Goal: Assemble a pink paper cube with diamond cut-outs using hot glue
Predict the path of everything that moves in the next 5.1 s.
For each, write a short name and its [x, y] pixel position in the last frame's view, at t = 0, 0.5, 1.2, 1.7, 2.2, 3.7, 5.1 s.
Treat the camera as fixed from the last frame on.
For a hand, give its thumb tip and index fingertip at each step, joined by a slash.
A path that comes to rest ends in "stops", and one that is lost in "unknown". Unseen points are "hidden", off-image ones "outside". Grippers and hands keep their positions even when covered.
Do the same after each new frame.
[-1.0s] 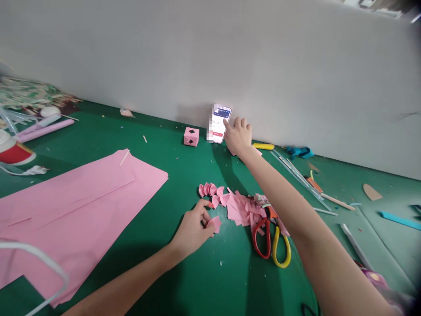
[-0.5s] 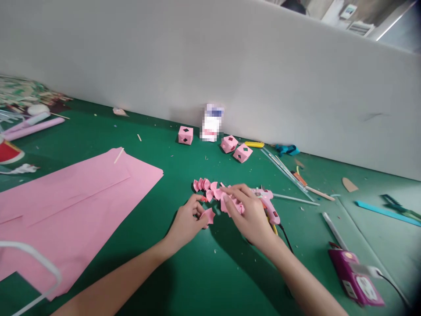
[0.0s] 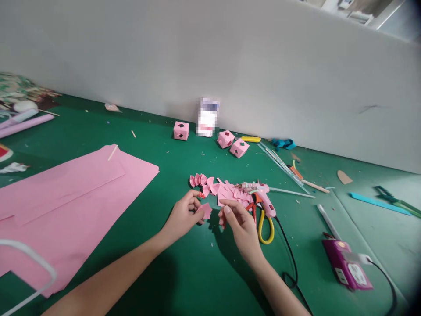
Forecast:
right hand: [224, 207]/[219, 204] [216, 207]/[212, 210] [208, 214]/[208, 217] [206, 215]/[211, 223] [205, 215]/[214, 224] [206, 212]/[210, 218] [258, 191]/[260, 195]

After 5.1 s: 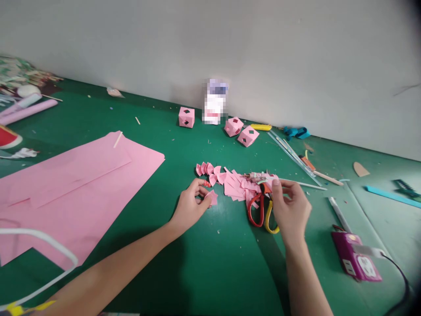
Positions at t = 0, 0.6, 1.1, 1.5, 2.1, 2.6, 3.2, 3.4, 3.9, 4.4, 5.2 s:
pink hot glue gun: [268, 180] [276, 177] [255, 184] [251, 187] [251, 188] [252, 186] [249, 187] [248, 187] [249, 187] [251, 186] [265, 178]
right hand: [268, 181]/[269, 185] [266, 186]/[279, 187] [249, 193]/[258, 190] [247, 195]/[253, 190] [248, 195]/[253, 191] [249, 195]/[255, 190] [246, 195]/[251, 190] [247, 196]/[251, 191] [247, 196]/[253, 190] [247, 195]/[254, 190] [256, 186]/[265, 184]

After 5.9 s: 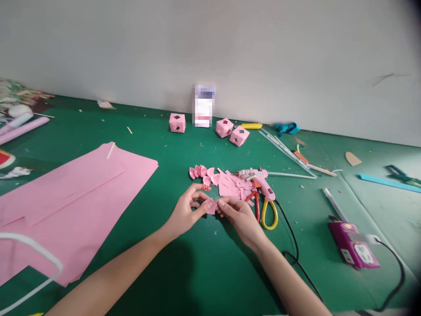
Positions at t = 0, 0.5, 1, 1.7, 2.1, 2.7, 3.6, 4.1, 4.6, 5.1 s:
small folded pink paper piece: [211, 207] [210, 209] [213, 207] [216, 207] [215, 210] [214, 208] [215, 204] [216, 203] [216, 204] [225, 199]
left hand: [213, 202]/[206, 191] [213, 203]/[207, 193] [214, 206]/[207, 190] [214, 205]/[205, 188] [210, 201]/[210, 193] [210, 199]/[211, 194] [213, 206]/[211, 194] [214, 209]/[211, 195] [216, 209]/[210, 194] [191, 178]/[187, 171]
right hand: [217, 201]/[214, 205] [212, 206]/[213, 209] [215, 204]/[217, 208] [213, 205]/[218, 213] [212, 207]/[221, 218] [212, 205]/[220, 217] [214, 201]/[219, 212] [215, 201]/[220, 212] [214, 201]/[220, 212] [221, 197]/[219, 191]

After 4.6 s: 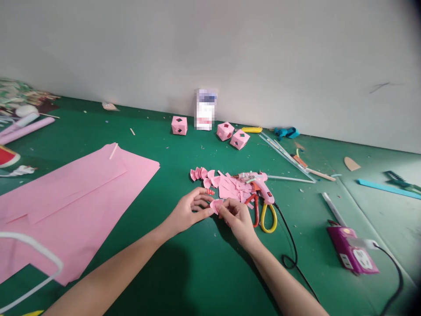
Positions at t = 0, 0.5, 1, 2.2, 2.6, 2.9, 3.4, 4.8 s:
small folded pink paper piece: [216, 206] [225, 201] [221, 201] hidden hidden hidden hidden [222, 196]
small folded pink paper piece: [193, 176] [193, 176] [194, 174] [218, 205] [217, 205] [212, 203] [212, 203] [217, 207]
left hand: [216, 211]/[210, 196] [192, 180]/[188, 172] [194, 180]/[196, 166] [208, 214]/[221, 214] [219, 208]/[213, 192] [212, 203]/[210, 191] [211, 200]/[205, 189] [213, 203]/[209, 189]
right hand: [214, 203]/[220, 214] [222, 199]/[219, 194] [218, 199]/[217, 197] [219, 203]/[218, 206] [219, 202]/[218, 203] [218, 204]/[215, 204] [219, 202]/[216, 204] [223, 207]/[222, 197]

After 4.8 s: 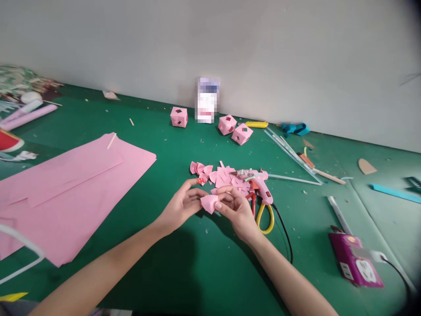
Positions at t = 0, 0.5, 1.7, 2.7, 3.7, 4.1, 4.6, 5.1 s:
small folded pink paper piece: [209, 204] [209, 206] [208, 212] [207, 221] [205, 224] [206, 223] [202, 203] [195, 193]
left hand: [206, 199]/[204, 184] [208, 205]/[203, 187] [207, 202]/[206, 191] [209, 219]/[208, 202] [210, 228]/[209, 207] [211, 223]/[208, 202] [202, 201]/[200, 187] [199, 198]/[192, 188]
right hand: [214, 204]/[216, 194] [217, 207]/[213, 195] [214, 213]/[212, 213] [210, 222]/[209, 219] [207, 231]/[208, 225] [207, 229]/[207, 222] [244, 230]/[219, 229] unknown

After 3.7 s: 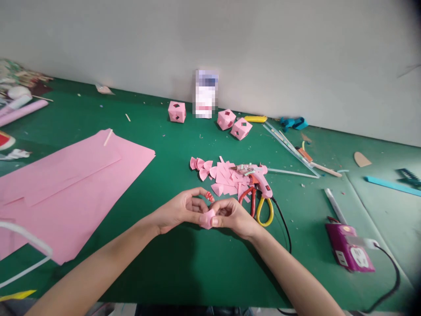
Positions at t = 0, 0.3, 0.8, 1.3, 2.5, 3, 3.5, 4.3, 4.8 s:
small folded pink paper piece: [207, 219] [208, 217] [203, 198] [196, 188] [206, 195] [204, 193] [198, 192] stops
left hand: [212, 222]/[210, 202] [213, 217]/[209, 196] [203, 196]/[201, 182] [201, 193]/[193, 183] [205, 214]/[214, 212] [205, 193]/[199, 179] [200, 188]/[193, 178] stops
right hand: [210, 225]/[210, 219] [209, 223]/[209, 216] [248, 222]/[222, 223] unknown

